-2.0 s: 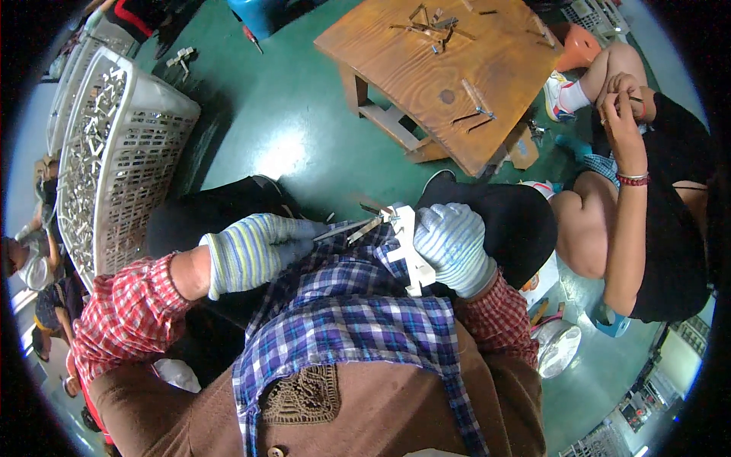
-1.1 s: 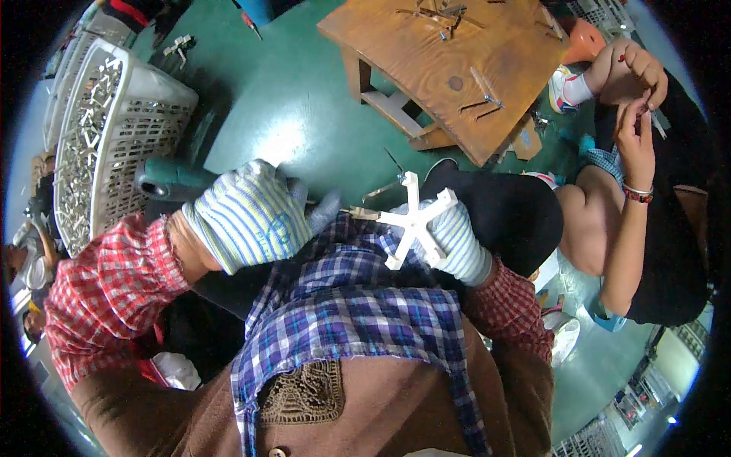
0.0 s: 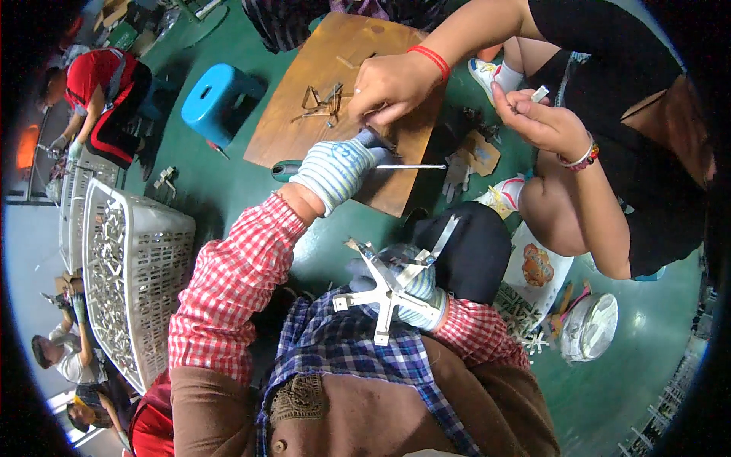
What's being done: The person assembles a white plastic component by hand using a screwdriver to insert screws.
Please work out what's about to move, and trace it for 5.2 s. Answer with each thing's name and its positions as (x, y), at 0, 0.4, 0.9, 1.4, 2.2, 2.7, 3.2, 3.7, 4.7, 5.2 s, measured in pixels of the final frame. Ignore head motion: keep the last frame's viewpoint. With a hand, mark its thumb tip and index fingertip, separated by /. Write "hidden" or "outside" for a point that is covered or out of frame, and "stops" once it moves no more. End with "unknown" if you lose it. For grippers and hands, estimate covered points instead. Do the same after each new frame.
white five-armed plastic component: (391, 295) (386, 286) (394, 270) (389, 282) (378, 294) (383, 296) (384, 288) (385, 280) stops
green-handled screwdriver: (354, 168) (337, 177) (268, 260) (284, 265) (288, 269) (297, 271) (304, 263) (267, 240) (274, 343) (270, 340)
bent metal strip with screw: (382, 139) (354, 192) (310, 282) (323, 279) (322, 285) (328, 289) (321, 302) (325, 271) (335, 261) (337, 259)
left hand: (364, 164)/(379, 155) (336, 174)/(344, 166) (313, 273)/(315, 268) (324, 274)/(327, 268) (324, 278)/(325, 277) (328, 286)/(328, 281) (329, 295)/(330, 288) (282, 239)/(306, 240) (265, 353)/(288, 325) (265, 347)/(290, 324)
right hand: (351, 289)/(354, 264) (351, 284)/(352, 256) (388, 248)/(367, 236) (370, 268)/(365, 250) (352, 289)/(351, 262) (361, 293)/(365, 273) (368, 288)/(356, 288) (363, 284)/(359, 277) (359, 274)/(349, 252) (355, 287)/(347, 253)

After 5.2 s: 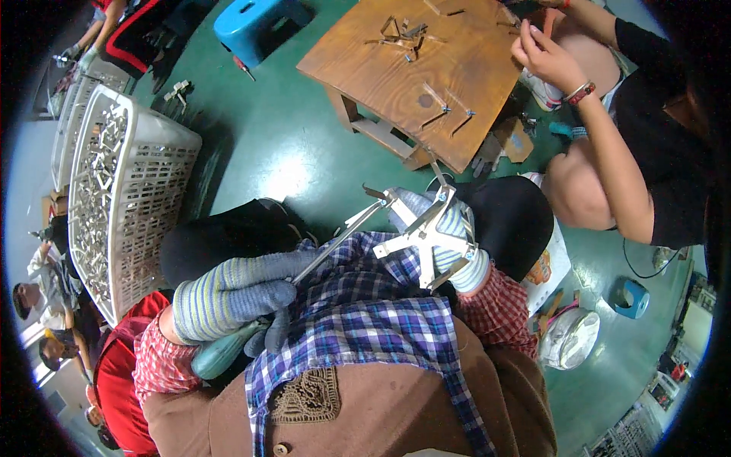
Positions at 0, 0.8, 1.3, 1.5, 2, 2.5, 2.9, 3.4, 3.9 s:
white five-armed plastic component: (424, 238) (418, 242) (408, 248) (403, 257) (401, 256) (409, 247) (401, 234) (426, 235) (423, 238)
green-handled screwdriver: (294, 282) (286, 285) (291, 277) (292, 268) (300, 260) (267, 243) (250, 213) (289, 269) (297, 279)
bent metal strip with screw: (376, 201) (366, 215) (373, 230) (360, 236) (363, 241) (360, 242) (361, 212) (399, 203) (392, 211)
left hand: (290, 291)/(319, 265) (281, 294)/(303, 264) (286, 286)/(309, 265) (284, 281)/(307, 264) (303, 265)/(314, 249) (284, 254)/(314, 230) (283, 225)/(317, 204) (290, 264)/(315, 255) (302, 267)/(333, 256)
right hand: (387, 237)/(388, 198) (395, 237)/(410, 216) (405, 243)/(417, 229) (398, 257)/(413, 239) (393, 254)/(404, 250) (394, 256)/(391, 242) (388, 239)/(382, 221) (401, 216)/(402, 189) (405, 225)/(408, 195)

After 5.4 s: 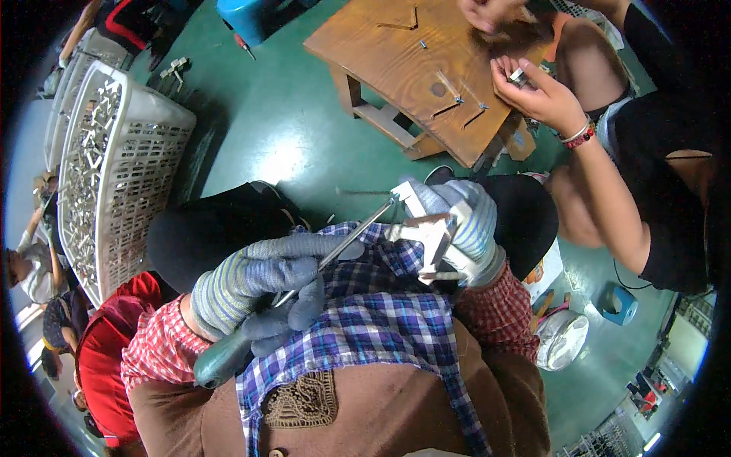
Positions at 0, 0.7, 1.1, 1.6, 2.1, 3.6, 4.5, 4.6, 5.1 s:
white five-armed plastic component: (434, 233) (416, 244) (408, 244) (442, 214) (498, 226) (440, 234) (427, 240) (424, 240) (421, 226)
green-handled screwdriver: (302, 282) (290, 274) (300, 244) (285, 143) (421, 101) (339, 187) (339, 191) (336, 190) (348, 205)
bent metal strip with screw: (379, 195) (370, 215) (368, 221) (407, 161) hidden hidden hidden hidden hidden
bent metal strip with screw: (457, 101) (457, 101) (457, 101) (457, 101) (463, 93) (387, 212) (377, 219) (372, 222) (354, 252)
left hand: (307, 266)/(348, 247) (313, 270)/(339, 249) (291, 255)/(325, 222) (308, 164)/(308, 148) (436, 100)/(463, 105) (389, 200)/(388, 196) (381, 206)/(378, 204) (377, 214)/(372, 211) (367, 250)/(372, 242)
right hand: (413, 225)/(422, 184) (407, 242)/(426, 235) (397, 255)/(403, 236) (413, 210)/(412, 195) (500, 192)/(484, 159) (411, 214)/(402, 186) (400, 231)/(406, 195) (396, 239)/(398, 212) (412, 252)/(397, 227)

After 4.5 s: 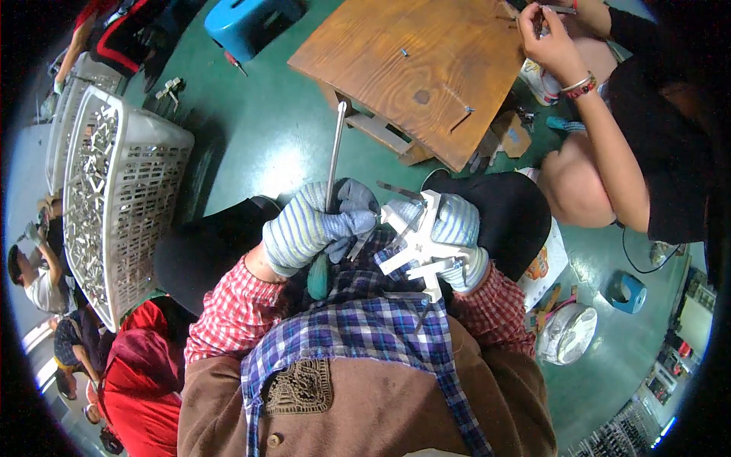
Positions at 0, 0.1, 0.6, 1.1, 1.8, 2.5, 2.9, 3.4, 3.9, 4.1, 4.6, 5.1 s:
white five-armed plastic component: (420, 246) (418, 246) (412, 233) (409, 229) (431, 229) (432, 241) (431, 241) (430, 242) (426, 251) (428, 250) (429, 251) (425, 255)
green-handled screwdriver: (329, 206) (326, 205) (339, 218) (274, 159) (248, 225) (301, 306) (300, 306) (296, 304) (295, 288) (297, 284) (300, 269) (299, 288)
bent metal strip with screw: (367, 230) (363, 233) (347, 263) (350, 212) (382, 180) (389, 207) (389, 209) (389, 216) (386, 225) stops
left hand: (370, 217)/(368, 215) (366, 224)/(363, 222) (360, 259)/(364, 252) (311, 170)/(324, 165) (253, 228)/(281, 211) (294, 316)/(326, 280) (295, 318)/(327, 281) (293, 319)/(316, 279) (283, 302)/(310, 281) (290, 299)/(311, 277) (278, 288)/(307, 254) (283, 306)/(313, 270)
right hand: (394, 239)/(397, 203) (391, 247)/(390, 220) (405, 259)/(389, 236) (388, 233)/(368, 216) (387, 224)/(391, 185) (395, 223)/(396, 184) (394, 223)/(396, 185) (413, 221)/(404, 187) (414, 232)/(400, 198) stops

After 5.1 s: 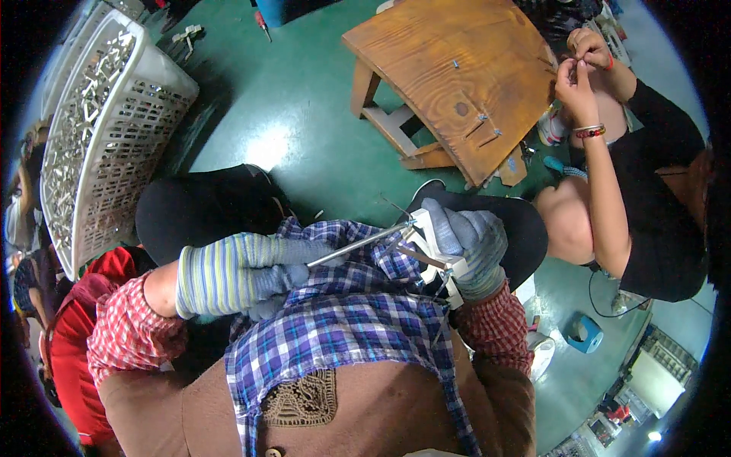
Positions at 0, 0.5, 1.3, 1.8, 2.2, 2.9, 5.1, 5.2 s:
white five-armed plastic component: (435, 255) (434, 255) (425, 247) (433, 235) (427, 216) (422, 238) (455, 214) (456, 211)
green-handled screwdriver: (308, 265) (305, 260) (305, 231) (281, 198) (287, 167) (308, 204) (368, 83) (348, 94)
bent metal strip with screw: (404, 221) (403, 222) (391, 214) (384, 211) (380, 202) (393, 202) hidden hidden
bent metal strip with screw: (480, 118) (480, 118) (480, 118) (480, 118) (480, 118) (480, 118) (409, 80) (401, 99)
left hand: (288, 282)/(326, 248) (290, 280)/(331, 260) (292, 244)/(323, 216) (299, 210)/(340, 192) (315, 186)/(350, 173) (318, 209)/(344, 196) (403, 84)/(411, 73) (391, 97)/(392, 93)
right hand: (428, 233)/(427, 196) (428, 233)/(422, 203) (410, 243)/(420, 220) (420, 242)/(424, 226) (416, 230)/(404, 205) (416, 214)/(428, 214) (483, 190)/(457, 160) (485, 190)/(453, 160)

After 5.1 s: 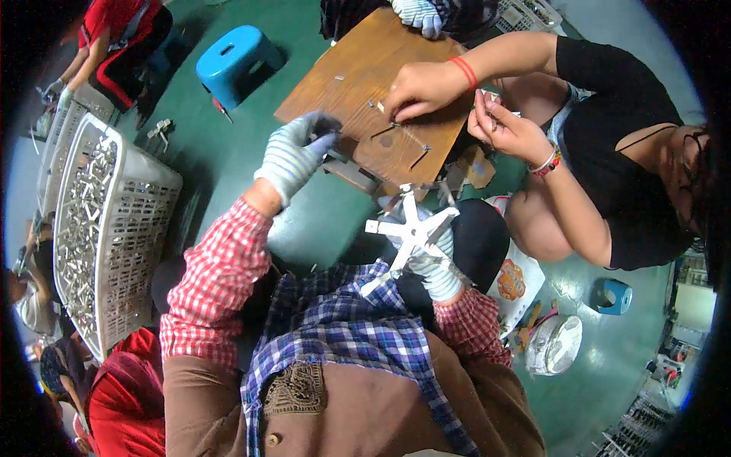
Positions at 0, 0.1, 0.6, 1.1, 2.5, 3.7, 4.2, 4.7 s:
white five-armed plastic component: (413, 233) (413, 230) (409, 245) (402, 248) (395, 250) (381, 246) (382, 252) (381, 238)
green-handled screwdriver: (304, 149) (288, 164) (312, 217) (314, 225) (321, 229) (312, 223) (319, 231) (302, 219)
bent metal strip with screw: (330, 137) (324, 156) (350, 235) (353, 236) (345, 253) (334, 245) (331, 262) (340, 237)
left hand: (331, 140)/(335, 128) (321, 156)/(323, 151) (346, 230)/(348, 224) (348, 234)/(350, 229) (349, 243)/(347, 238) (339, 238)/(339, 233) (341, 258)/(341, 252) (334, 239)/(335, 233)
right hand: (433, 203)/(400, 187) (433, 203)/(396, 187) (418, 220)/(402, 198) (384, 238)/(374, 220) (374, 250)/(363, 227) (365, 260)/(370, 238) (371, 253)/(358, 244) (365, 249)/(352, 238)

